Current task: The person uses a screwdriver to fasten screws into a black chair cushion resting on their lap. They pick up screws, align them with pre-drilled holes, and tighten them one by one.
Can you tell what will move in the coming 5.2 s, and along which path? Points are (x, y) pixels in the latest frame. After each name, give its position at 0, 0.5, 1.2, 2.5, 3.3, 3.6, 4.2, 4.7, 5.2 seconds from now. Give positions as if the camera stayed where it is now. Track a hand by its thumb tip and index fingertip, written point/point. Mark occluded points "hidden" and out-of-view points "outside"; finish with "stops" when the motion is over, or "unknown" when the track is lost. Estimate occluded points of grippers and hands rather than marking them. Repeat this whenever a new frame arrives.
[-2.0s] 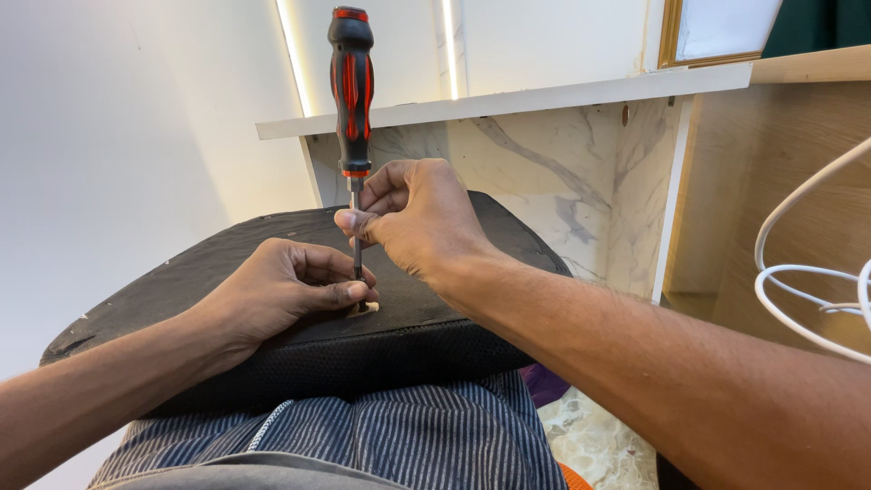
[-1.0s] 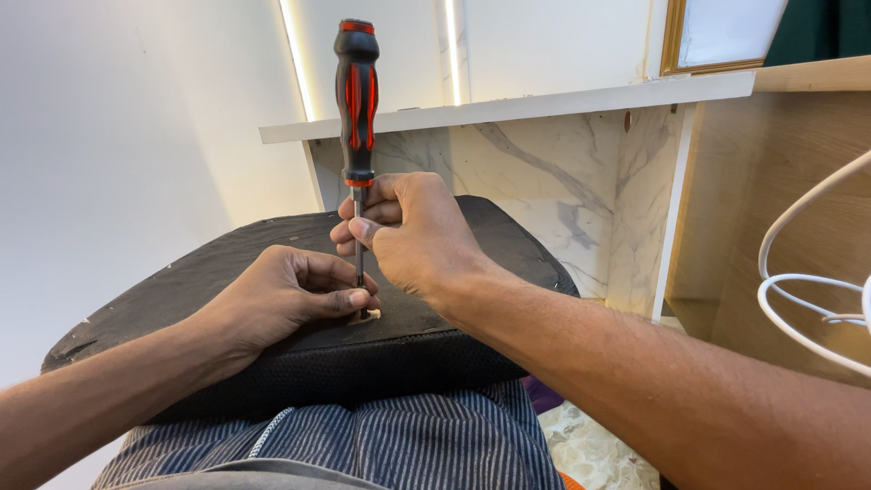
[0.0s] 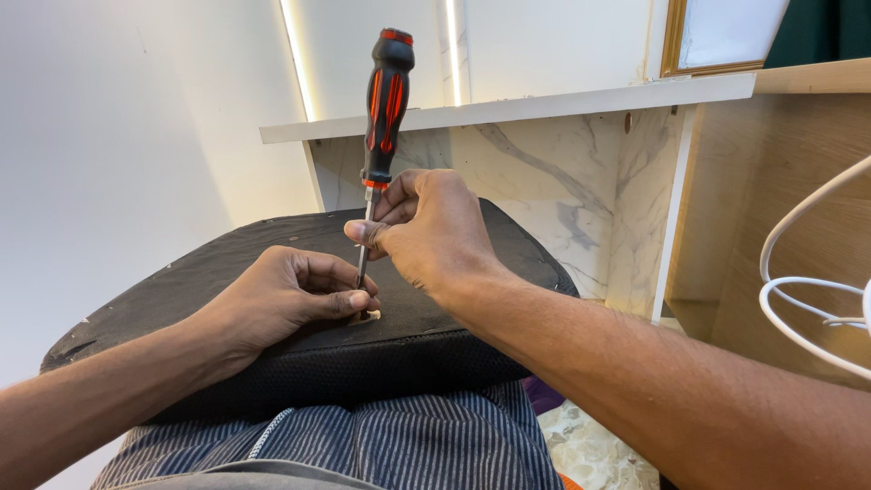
red and black screwdriver: (378, 161) (373, 160) (368, 158) (366, 160) (385, 163) (389, 161) (380, 151) (393, 150) (411, 151)
small dark screw: (363, 313) (363, 311) (364, 312) (364, 313) (363, 312) (363, 313) (375, 307) (390, 306) (393, 306)
left hand: (364, 296)/(370, 296) (365, 295)/(369, 295) (365, 297)/(369, 295) (366, 298)/(369, 298) (362, 296)/(369, 294) (362, 299)/(371, 296) (374, 292)/(382, 293) (386, 295)/(398, 294) (392, 290)/(400, 291)
right hand: (356, 229)/(369, 214) (362, 222)/(357, 219) (356, 221)/(352, 217) (353, 226)/(343, 221) (366, 219)/(360, 220) (360, 226)/(365, 222) (370, 222)/(363, 213) (376, 225)/(389, 222) (388, 227)/(396, 219)

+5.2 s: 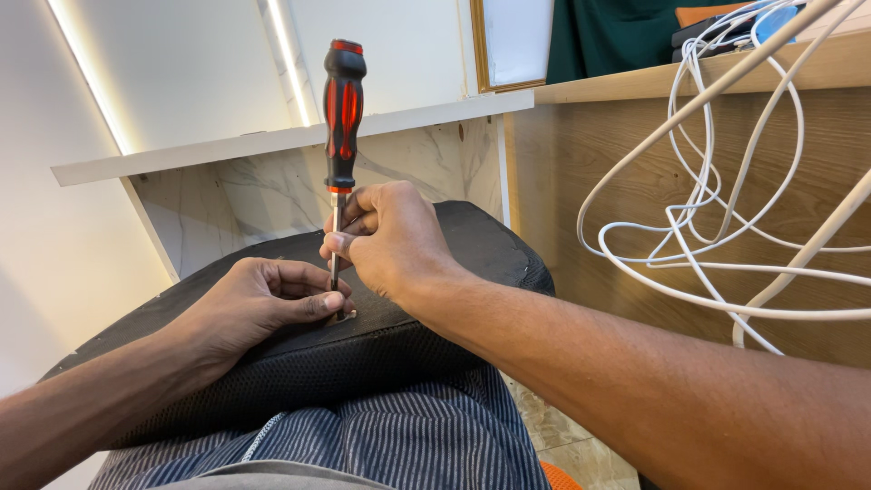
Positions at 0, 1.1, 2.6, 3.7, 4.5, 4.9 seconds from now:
red and black screwdriver: (340, 167) (282, 177) (280, 185) (297, 195) (277, 191) (283, 194)
small dark screw: (339, 313) (300, 326) (309, 329) (285, 338) stops
left hand: (337, 298)/(343, 299) (298, 310)/(303, 311) (309, 318)/(308, 320) (289, 323)/(289, 321) stops
right hand: (328, 238)/(333, 231) (268, 241)/(281, 244) (281, 241)/(276, 248) (272, 261)/(281, 261) (266, 264)/(289, 260) (277, 261)/(274, 259)

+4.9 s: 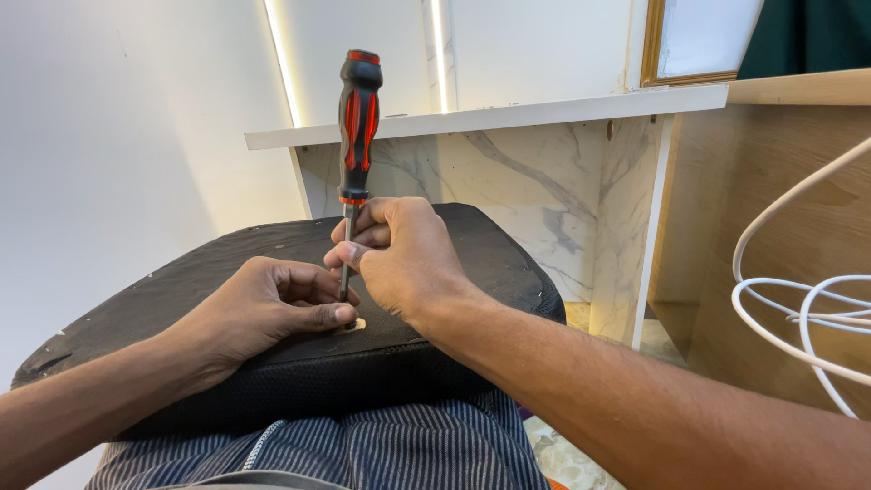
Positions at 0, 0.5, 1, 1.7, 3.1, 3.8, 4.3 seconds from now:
red and black screwdriver: (354, 180) (356, 177) (347, 178) (367, 184) (336, 178) (341, 177) (369, 181)
right hand: (339, 247)/(337, 244) (338, 238)/(334, 235) (331, 247)/(348, 238) (335, 250)/(352, 247) (334, 246)/(336, 240) (332, 236)/(326, 231) (341, 241)/(357, 240)

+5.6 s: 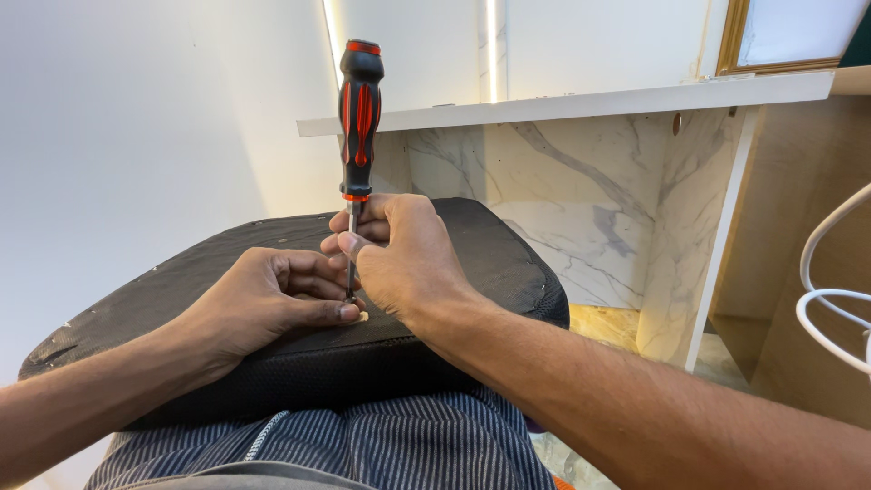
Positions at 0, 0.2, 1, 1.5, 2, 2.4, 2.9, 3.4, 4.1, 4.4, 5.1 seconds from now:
red and black screwdriver: (357, 173) (351, 174) (352, 168) (370, 174) (370, 176) (372, 178) (384, 180) (352, 172) (357, 173) (377, 176) (359, 175)
small dark screw: (351, 302) (348, 301) (362, 302) (370, 313) (370, 318) (369, 317) (359, 315) (345, 308) (338, 302) (342, 303) (354, 315)
left hand: (352, 310)/(353, 292) (350, 309)/(351, 295) (364, 313)/(362, 294) (369, 324)/(373, 304) (369, 332)/(373, 310) (368, 331)/(376, 309) (358, 326)/(366, 306) (346, 317)/(351, 299) (339, 309)/(342, 289) (345, 310)/(348, 288) (357, 322)/(362, 301)
right hand: (339, 236)/(334, 229) (341, 239)/(336, 238) (343, 233)/(348, 237) (350, 233)/(358, 238) (353, 249)/(376, 241) (362, 241)/(356, 236) (352, 246)/(368, 247) (333, 247)/(344, 236) (339, 247)/(334, 244) (340, 247)/(355, 249) (332, 251)/(354, 249)

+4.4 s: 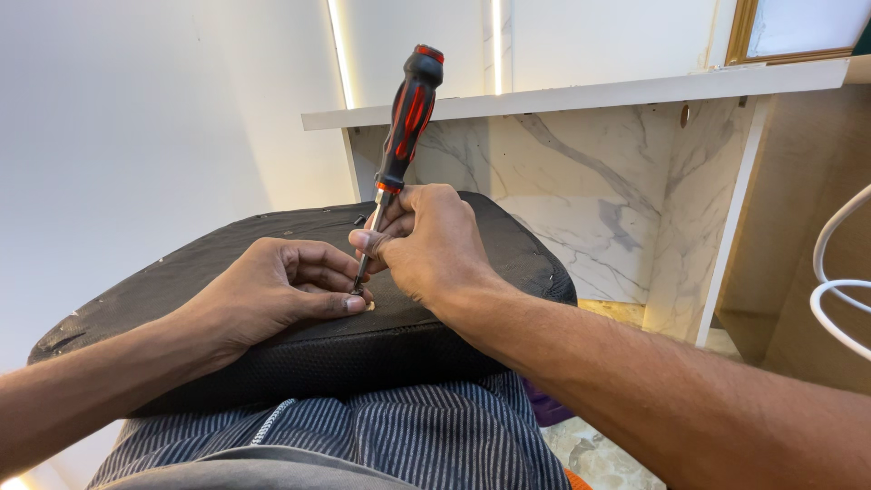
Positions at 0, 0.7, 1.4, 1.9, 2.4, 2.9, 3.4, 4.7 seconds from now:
red and black screwdriver: (393, 167) (377, 165) (392, 170) (383, 168) (384, 168) (365, 167) (357, 167) (363, 174)
small dark screw: (357, 294) (370, 305) (381, 311) (372, 310) (358, 305) (349, 298) (354, 302) (366, 318)
left hand: (360, 301)/(362, 279) (373, 313)/(377, 292) (381, 322)/(387, 302) (372, 321)/(379, 299) (359, 312)/(368, 292) (352, 306)/(355, 286) (357, 310)/(361, 288) (366, 328)/(374, 307)
right hand: (356, 237)/(371, 240) (350, 242)/(371, 239) (373, 250)/(380, 237) (364, 245)/(363, 235) (352, 245)/(366, 244) (345, 241)/(351, 237) (346, 237)/(346, 231) (348, 249)/(352, 239)

